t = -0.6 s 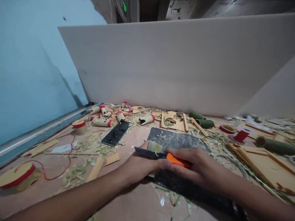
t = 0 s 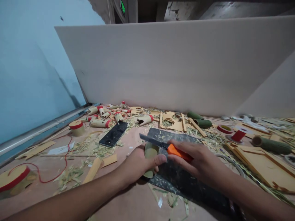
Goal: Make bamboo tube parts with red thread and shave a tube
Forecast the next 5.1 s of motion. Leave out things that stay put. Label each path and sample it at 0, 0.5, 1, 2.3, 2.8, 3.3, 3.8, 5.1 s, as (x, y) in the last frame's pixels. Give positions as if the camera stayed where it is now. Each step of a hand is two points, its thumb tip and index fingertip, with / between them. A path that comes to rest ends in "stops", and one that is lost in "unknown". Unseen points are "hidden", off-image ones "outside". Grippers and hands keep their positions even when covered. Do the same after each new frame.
short pale green bamboo tube: (150, 156) (149, 163) (152, 159) (151, 154) stops
orange-handled utility knife: (170, 149) (167, 155) (170, 150) (167, 158) (169, 144) (167, 157) (168, 150) (171, 144)
left hand: (169, 155)/(159, 159) (168, 151)/(159, 163) (169, 154)/(160, 155) (171, 160)/(163, 158) (168, 151)/(157, 155) (172, 159)/(162, 158) (169, 155)/(159, 160) (169, 151)/(159, 152)
right hand: (171, 155)/(167, 147) (167, 160)/(165, 151) (172, 157)/(169, 153) (167, 168)/(165, 164) (171, 151)/(167, 143) (167, 165)/(162, 154) (169, 157)/(165, 149) (172, 150)/(169, 143)

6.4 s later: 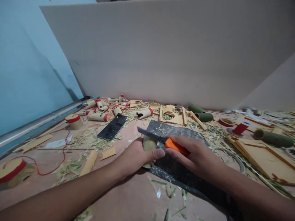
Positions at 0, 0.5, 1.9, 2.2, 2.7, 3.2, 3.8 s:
short pale green bamboo tube: (148, 149) (149, 147) (149, 153) (138, 182) (137, 179) (136, 183) (134, 187)
orange-handled utility knife: (167, 142) (164, 151) (179, 153) (162, 175) (155, 198) (176, 166) (171, 187)
left hand: (168, 153)/(157, 146) (168, 156)/(159, 150) (159, 158)/(156, 145) (150, 177)/(144, 163) (159, 208)/(153, 181) unknown
right hand: (168, 150)/(165, 145) (163, 160)/(158, 148) (181, 166)/(175, 153) (167, 186)/(159, 164) (160, 211)/(148, 181) (172, 186)/(170, 162) (174, 200)/(167, 171)

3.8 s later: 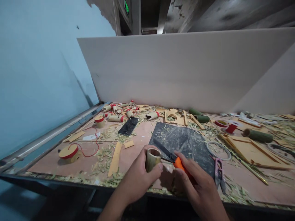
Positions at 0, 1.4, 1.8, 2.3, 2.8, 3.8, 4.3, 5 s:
orange-handled utility knife: (177, 161) (173, 161) (170, 165) (178, 155) (175, 157) (174, 159) (171, 167) (164, 160)
right hand: (179, 169)/(174, 153) (176, 168)/(173, 153) (176, 174)/(169, 158) (180, 165)/(177, 150) (178, 165)/(174, 151) (177, 166)/(173, 150) (171, 175)/(167, 157) (165, 165)/(160, 152)

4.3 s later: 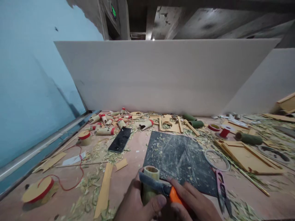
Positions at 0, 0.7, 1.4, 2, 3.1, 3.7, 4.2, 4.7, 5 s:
short pale green bamboo tube: (150, 185) (146, 185) (153, 154) (151, 149) (149, 154) (149, 154) (149, 154) (148, 157) (147, 159)
orange-handled utility knife: (172, 192) (164, 184) (167, 137) (163, 153) (164, 147) (162, 154) (165, 143) (163, 147) (163, 147)
left hand: (164, 194)/(151, 169) (159, 188)/(150, 179) (163, 148)/(159, 150) (166, 155)/(162, 149) (163, 152)/(157, 149) unknown
right hand: (174, 203)/(166, 179) (166, 192)/(159, 172) (167, 141)/(169, 146) (164, 158)/(157, 147) (165, 153)/(160, 145) (163, 156)/(159, 146) (167, 147)/(164, 140) (165, 150)/(163, 144) (166, 149)/(164, 143)

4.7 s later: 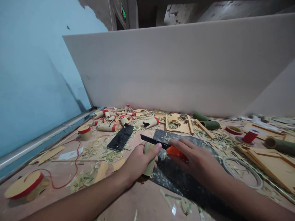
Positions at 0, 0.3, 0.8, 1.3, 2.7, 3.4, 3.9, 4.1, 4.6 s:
short pale green bamboo tube: (149, 159) (148, 161) (154, 158) (153, 154) (153, 156) (152, 154) stops
orange-handled utility knife: (169, 149) (169, 148) (171, 150) (169, 160) (168, 160) (172, 145) (168, 161) (168, 161) (176, 141)
left hand: (163, 142)/(155, 151) (155, 135)/(154, 154) (173, 163)/(163, 151) (171, 164)/(161, 153) (175, 164)/(163, 154) (169, 153)/(159, 149) (173, 167)/(162, 153) (173, 166)/(163, 155) (168, 148)/(159, 152)
right hand: (172, 152)/(169, 145) (172, 151)/(170, 143) (170, 156)/(168, 151) (167, 167)/(168, 165) (168, 166)/(167, 162) (171, 150)/(175, 153) (166, 168)/(172, 171) (166, 169)/(172, 172) (172, 149)/(178, 151)

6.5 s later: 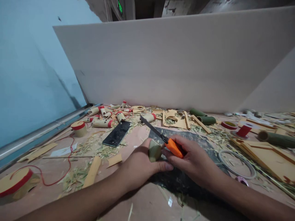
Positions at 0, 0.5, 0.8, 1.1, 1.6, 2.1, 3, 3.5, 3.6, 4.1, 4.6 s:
short pale green bamboo tube: (155, 151) (156, 151) (153, 150) (149, 153) (148, 154) (148, 150) (148, 152) (148, 157) (148, 154) (152, 152) (155, 151)
orange-handled utility knife: (169, 143) (169, 142) (172, 140) (168, 148) (166, 150) (168, 142) (170, 139) (165, 149) (165, 146) (170, 139) (170, 145)
left hand: (174, 167)/(161, 150) (171, 161)/(163, 151) (171, 157)/(159, 150) (169, 152)/(159, 155) (167, 148)/(163, 150) (165, 144)/(155, 149) (165, 142)/(156, 149) (167, 147)/(160, 155) (166, 144)/(158, 152) (170, 154)/(158, 152) (173, 161)/(163, 153)
right hand: (167, 154)/(170, 155) (170, 155)/(175, 157) (172, 151)/(176, 153) (165, 157)/(177, 162) (166, 155)/(159, 140) (168, 148)/(162, 138) (168, 146)/(176, 152) (163, 155)/(163, 150) (164, 153)/(166, 152) (166, 148)/(171, 152) (170, 155)/(176, 160)

